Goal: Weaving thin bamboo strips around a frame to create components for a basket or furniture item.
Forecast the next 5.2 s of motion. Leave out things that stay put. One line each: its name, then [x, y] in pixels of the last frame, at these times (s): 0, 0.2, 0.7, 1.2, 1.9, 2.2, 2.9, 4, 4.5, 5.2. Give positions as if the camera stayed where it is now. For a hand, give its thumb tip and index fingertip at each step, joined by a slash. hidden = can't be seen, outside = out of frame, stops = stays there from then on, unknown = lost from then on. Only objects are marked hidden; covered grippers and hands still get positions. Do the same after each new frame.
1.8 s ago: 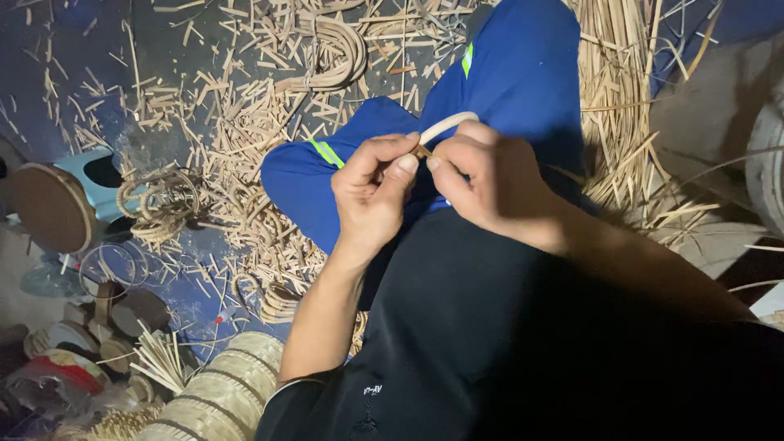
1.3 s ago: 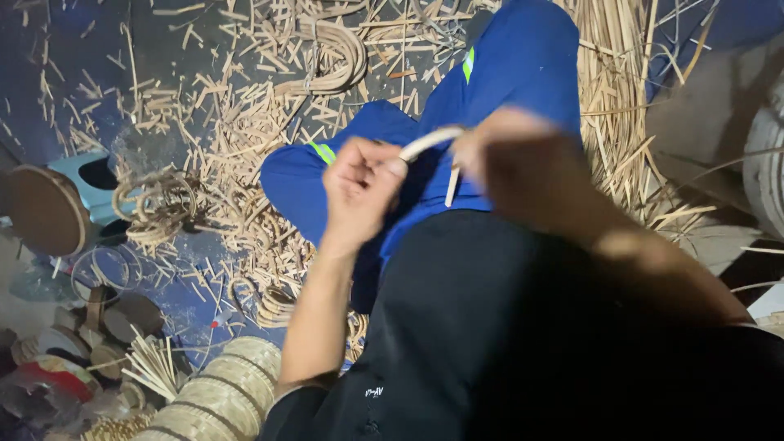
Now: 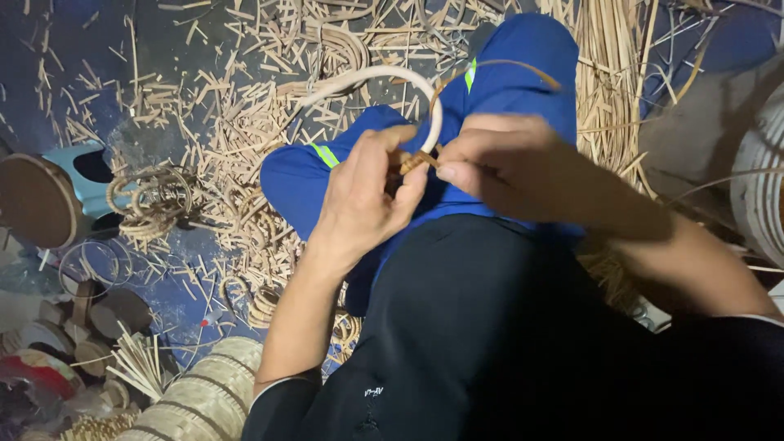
pale U-shaped cane handle: [431, 94] [430, 95] [417, 111] [420, 105] [423, 99] [438, 105] [445, 126] [474, 221] [398, 97] [436, 100]
thin brown binding strip: [430, 159] [431, 162] [429, 195] [423, 107] [426, 102] [426, 164] [513, 98] [446, 163] [459, 204] [437, 167]
left hand: [426, 169]/[413, 145] [425, 167]/[417, 150] [411, 180]/[407, 167] [408, 181]/[403, 167] [415, 173]/[408, 158] [412, 168]/[409, 150] [407, 172]/[403, 161] [404, 228]/[398, 210] [397, 163]/[383, 154] [425, 173]/[413, 165]
right hand: [447, 177]/[450, 171] [452, 174]/[455, 176] [449, 174]/[455, 129] [461, 135]/[468, 101] [432, 172]/[438, 166] [442, 177]/[443, 175] [427, 164]/[431, 165] [478, 128]/[477, 144] [544, 272]/[522, 244] [457, 181]/[455, 180]

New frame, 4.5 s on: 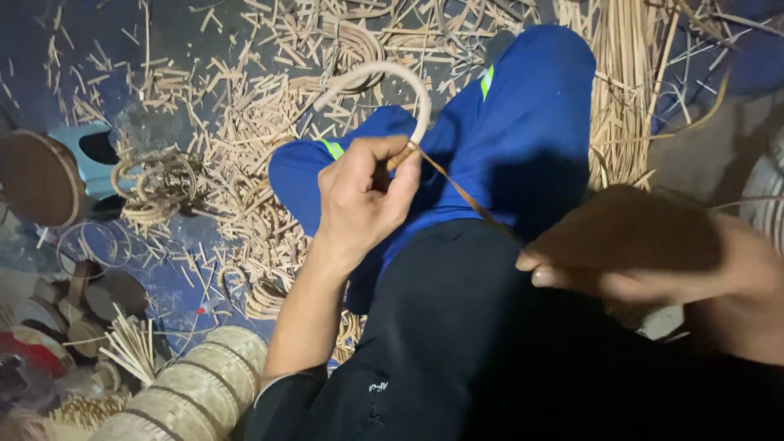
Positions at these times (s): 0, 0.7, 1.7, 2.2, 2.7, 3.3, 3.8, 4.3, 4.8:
pale U-shaped cane handle: [419, 89] [461, 94] hidden hidden [31, 51] [103, 70] [83, 71] [86, 58] [66, 87]
thin brown binding strip: [472, 202] [454, 163] hidden hidden hidden [323, 134] [348, 141] [318, 107] [343, 123]
left hand: [414, 158]/[400, 148] [443, 169]/[434, 160] outside unknown
right hand: [557, 275]/[534, 246] [475, 179]/[472, 178] unknown

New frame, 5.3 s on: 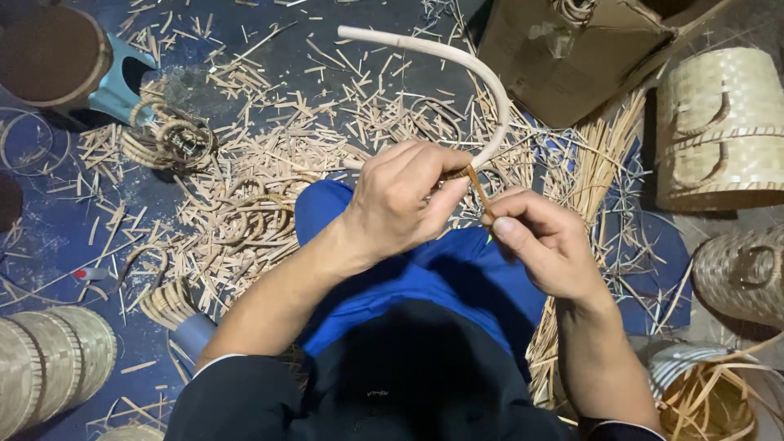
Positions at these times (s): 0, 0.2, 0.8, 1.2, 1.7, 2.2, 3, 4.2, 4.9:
pale U-shaped cane handle: [501, 96] [498, 102] [506, 160] [485, 132] [522, 190] [534, 205] [483, 165] [480, 185] [513, 241]
thin brown binding strip: [481, 196] [492, 196] [479, 206] [473, 208] [468, 210] [453, 208] [451, 226] [452, 229] [464, 220]
left hand: [464, 181]/[463, 163] [468, 183]/[468, 164] [462, 191]/[468, 170] [460, 195]/[461, 175] [458, 198]/[469, 187] [461, 209]/[471, 200] [447, 208]/[447, 194] [436, 206]/[441, 193] [453, 226]/[462, 223]
right hand: [503, 222]/[490, 218] [507, 219]/[493, 203] [495, 221]/[480, 218] [490, 223]/[474, 223] [476, 220]/[466, 218] [462, 201]/[466, 193] [466, 252]/[452, 238] [465, 260]/[456, 268] [472, 209]/[468, 206]

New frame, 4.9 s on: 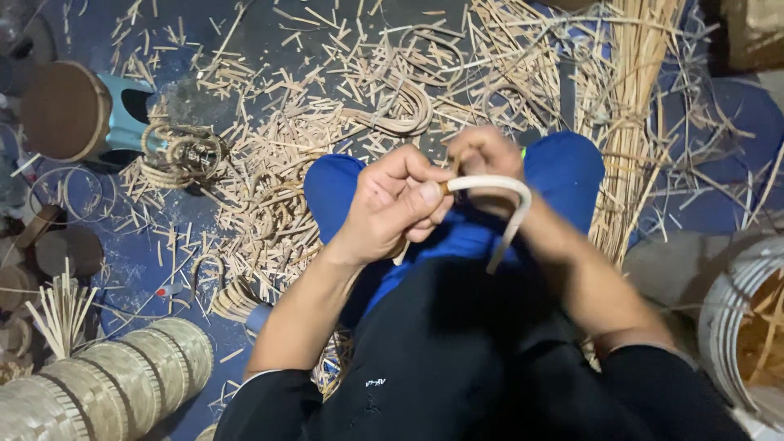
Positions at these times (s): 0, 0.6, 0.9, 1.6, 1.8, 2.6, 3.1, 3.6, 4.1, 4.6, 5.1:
pale U-shaped cane handle: [502, 183] [469, 137] [486, 136] [509, 200] [497, 181] [500, 202] [485, 153] [491, 144] [489, 160] [508, 194] [491, 193]
thin brown binding strip: [457, 163] [446, 174] [443, 171] [472, 166] [439, 191] [470, 171] [469, 215] [460, 177] [468, 187] [480, 164] [466, 201]
left hand: [427, 184]/[439, 176] [421, 165]/[428, 148] [416, 158]/[426, 142] [445, 209]/[448, 203] [430, 191]/[442, 180] [455, 202]/[465, 199] [438, 169]/[444, 158] [433, 158]/[438, 145] [433, 169]/[440, 157] [461, 197]/[472, 191] [451, 193]/[461, 188]
right hand: [462, 148]/[459, 145] [467, 197]/[456, 194] [448, 199]/[440, 201] [479, 154]/[478, 139] [473, 199]/[471, 202] [479, 164]/[479, 156] [493, 235]/[479, 220] [467, 211]/[458, 218] [481, 207]/[473, 208] [489, 147]/[488, 147] [486, 240]/[480, 220]

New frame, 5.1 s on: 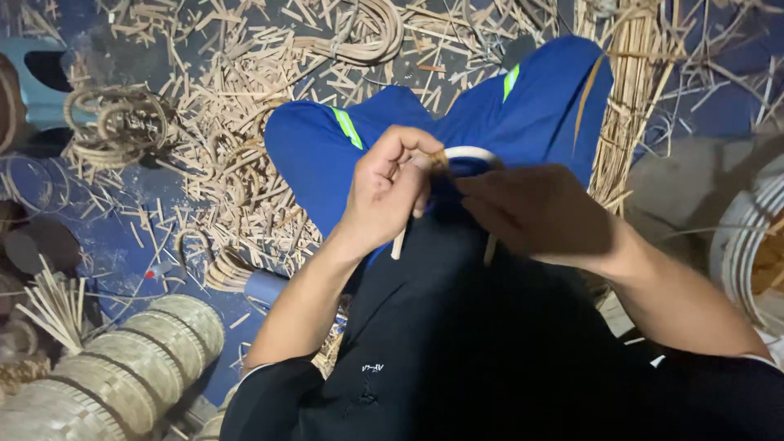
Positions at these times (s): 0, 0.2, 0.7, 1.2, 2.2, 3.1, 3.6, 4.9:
pale U-shaped cane handle: [473, 152] [471, 143] [482, 106] [487, 149] [487, 106] [476, 116] [487, 143] [487, 113]
thin brown binding strip: [443, 167] [447, 163] [436, 132] [452, 113] [449, 139] [460, 138] [458, 167] [456, 142]
left hand: [425, 158]/[437, 150] [429, 153]/[434, 139] [412, 113]/[422, 99] [442, 148]/[447, 143] [419, 124]/[428, 107] [432, 126]/[441, 116] [449, 149]/[458, 134] [441, 128]/[446, 113]
right hand: [469, 209]/[460, 188] [464, 198]/[457, 184] [452, 165]/[442, 161] [464, 100]/[467, 94] [461, 161]/[455, 153] [477, 177]/[476, 164] [467, 203]/[469, 200] [464, 174]/[477, 174]

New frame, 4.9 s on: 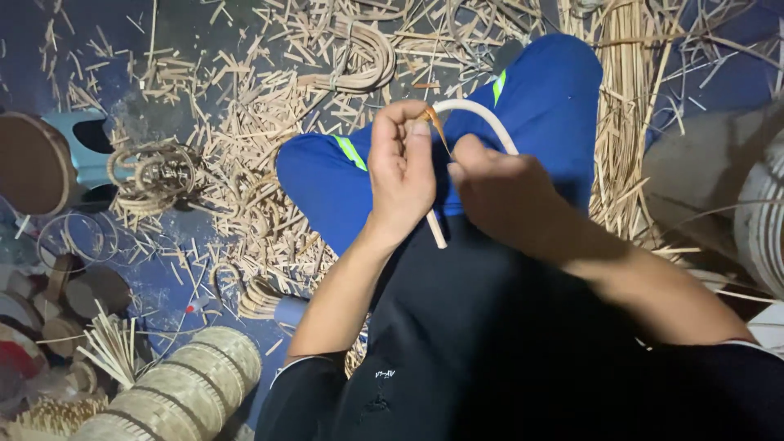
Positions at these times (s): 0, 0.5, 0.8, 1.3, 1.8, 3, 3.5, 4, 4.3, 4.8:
pale U-shaped cane handle: [468, 105] [461, 108] [482, 146] [476, 120] [460, 106] [469, 152] [462, 138] [474, 131] [476, 141] [458, 128]
thin brown binding strip: [442, 137] [436, 132] [450, 100] [453, 153] [430, 150] [446, 128] [444, 153] [442, 133] [449, 139] [449, 137]
left hand: [424, 125]/[428, 110] [412, 121]/[421, 106] [440, 153]/[446, 140] [440, 133]/[444, 116] [412, 126]/[418, 103] [436, 156]/[437, 146] [427, 146]/[435, 133] [429, 137]/[436, 126] [440, 146]/[440, 137] [440, 149]/[444, 131]
right hand: [454, 167]/[467, 167] [457, 151]/[448, 150] [470, 77]/[461, 67] [468, 187]/[472, 182] [436, 171]/[427, 174] [455, 111]/[455, 109] [462, 202]/[456, 181] [473, 123]/[467, 119] [491, 110]/[469, 95] [467, 164]/[460, 159]

